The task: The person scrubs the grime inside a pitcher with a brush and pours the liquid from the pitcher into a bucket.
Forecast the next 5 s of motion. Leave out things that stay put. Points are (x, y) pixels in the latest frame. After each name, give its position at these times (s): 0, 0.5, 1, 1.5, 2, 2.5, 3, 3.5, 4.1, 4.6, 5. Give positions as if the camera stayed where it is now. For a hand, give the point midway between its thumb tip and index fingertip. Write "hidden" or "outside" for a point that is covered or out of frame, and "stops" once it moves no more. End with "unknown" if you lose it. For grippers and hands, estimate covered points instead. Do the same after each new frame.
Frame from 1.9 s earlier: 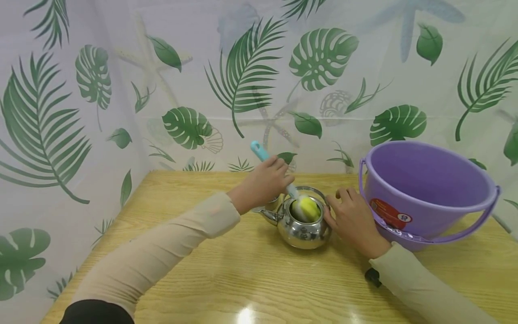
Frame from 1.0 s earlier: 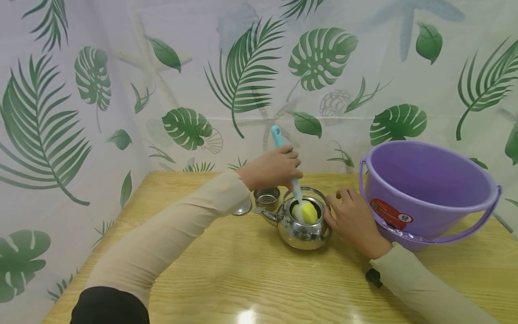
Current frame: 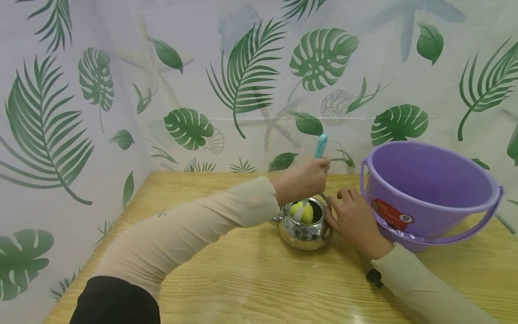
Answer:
yellow sponge brush with blue handle: (309, 189) (299, 189) (291, 189) (289, 189) (289, 189) (294, 185) (302, 187) (301, 187) (295, 187) (288, 192) (286, 194)
left hand: (315, 173) (300, 178) (291, 181) (293, 188) (294, 188) (300, 188) (305, 185) (303, 175) (296, 177) (288, 187) (289, 193)

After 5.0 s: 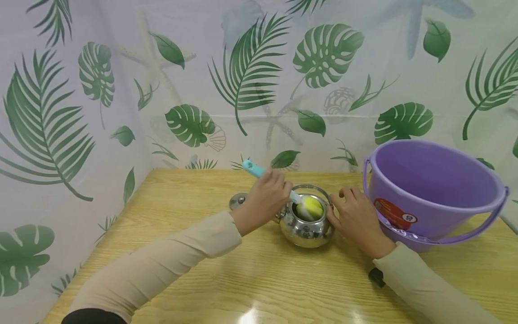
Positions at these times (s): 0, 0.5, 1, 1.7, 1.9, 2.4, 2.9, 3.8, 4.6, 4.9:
yellow sponge brush with blue handle: (288, 192) (286, 191) (284, 187) (283, 177) (283, 175) (276, 174) (269, 174) (260, 172) (249, 184) (248, 186)
left hand: (291, 191) (290, 190) (287, 185) (289, 177) (289, 175) (281, 174) (273, 175) (263, 172) (253, 184) (252, 185)

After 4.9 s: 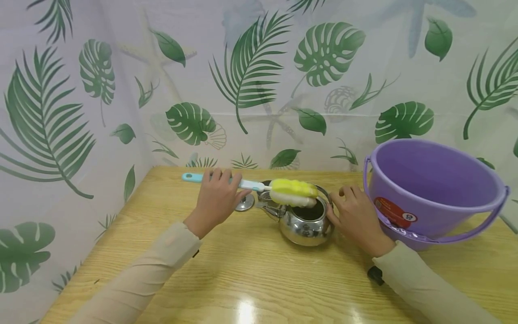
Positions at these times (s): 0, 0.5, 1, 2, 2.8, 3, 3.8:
yellow sponge brush with blue handle: (248, 184) (246, 187) (231, 181) (175, 189) (167, 199) (167, 200) (166, 204)
left hand: (252, 184) (250, 187) (236, 183) (187, 192) (179, 201) (179, 203) (178, 206)

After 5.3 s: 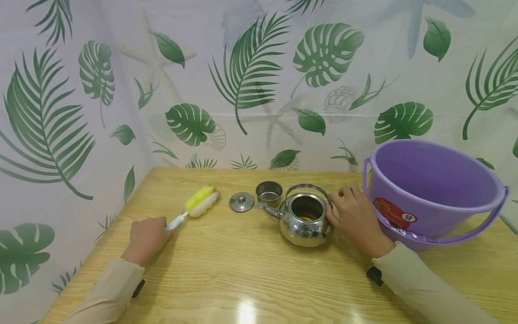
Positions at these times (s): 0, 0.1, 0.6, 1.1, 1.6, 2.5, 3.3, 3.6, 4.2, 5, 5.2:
left hand: (186, 226) (186, 227) (187, 230) (189, 216) (210, 201) (259, 202) (282, 203) (288, 204) (296, 204) (301, 209) (303, 212)

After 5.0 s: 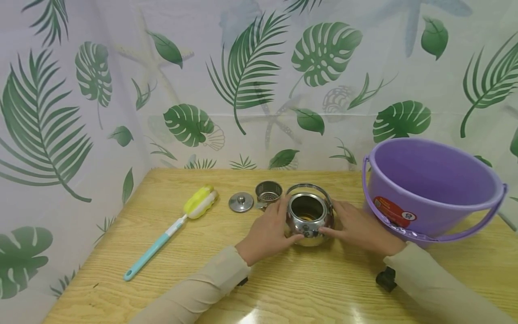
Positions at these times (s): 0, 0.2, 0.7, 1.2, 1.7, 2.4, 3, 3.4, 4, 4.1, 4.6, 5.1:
stainless steel pitcher (teapot): (308, 220) (308, 220) (308, 219) (307, 219) (307, 220) (309, 203) (313, 181) (324, 163) (365, 138) (374, 133) (408, 120) (430, 119)
left hand: (301, 209) (303, 211) (300, 210) (297, 213) (297, 215) (296, 203) (298, 184) (307, 170) (339, 147) (346, 144) (375, 127) (393, 128)
right hand: (324, 208) (322, 210) (320, 212) (320, 214) (320, 213) (321, 200) (326, 181) (337, 166) (379, 147) (386, 143) (419, 131) (440, 135)

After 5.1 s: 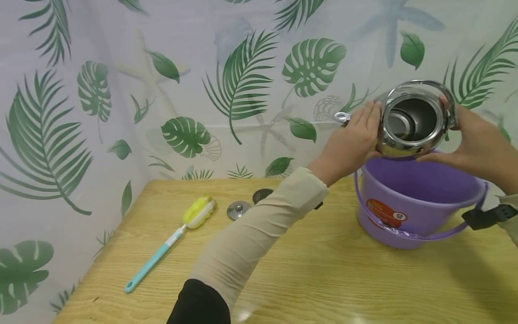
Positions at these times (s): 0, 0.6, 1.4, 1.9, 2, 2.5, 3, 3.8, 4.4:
stainless steel pitcher (teapot): (410, 123) (421, 135) (426, 137) (427, 134) (427, 134) (428, 131) (431, 130) (433, 127) (434, 132)
left hand: (378, 132) (387, 143) (387, 139) (385, 137) (384, 137) (387, 138) (389, 137) (391, 135) (393, 139)
right hand: (421, 138) (432, 145) (440, 150) (439, 148) (439, 148) (445, 146) (448, 146) (452, 145) (452, 149)

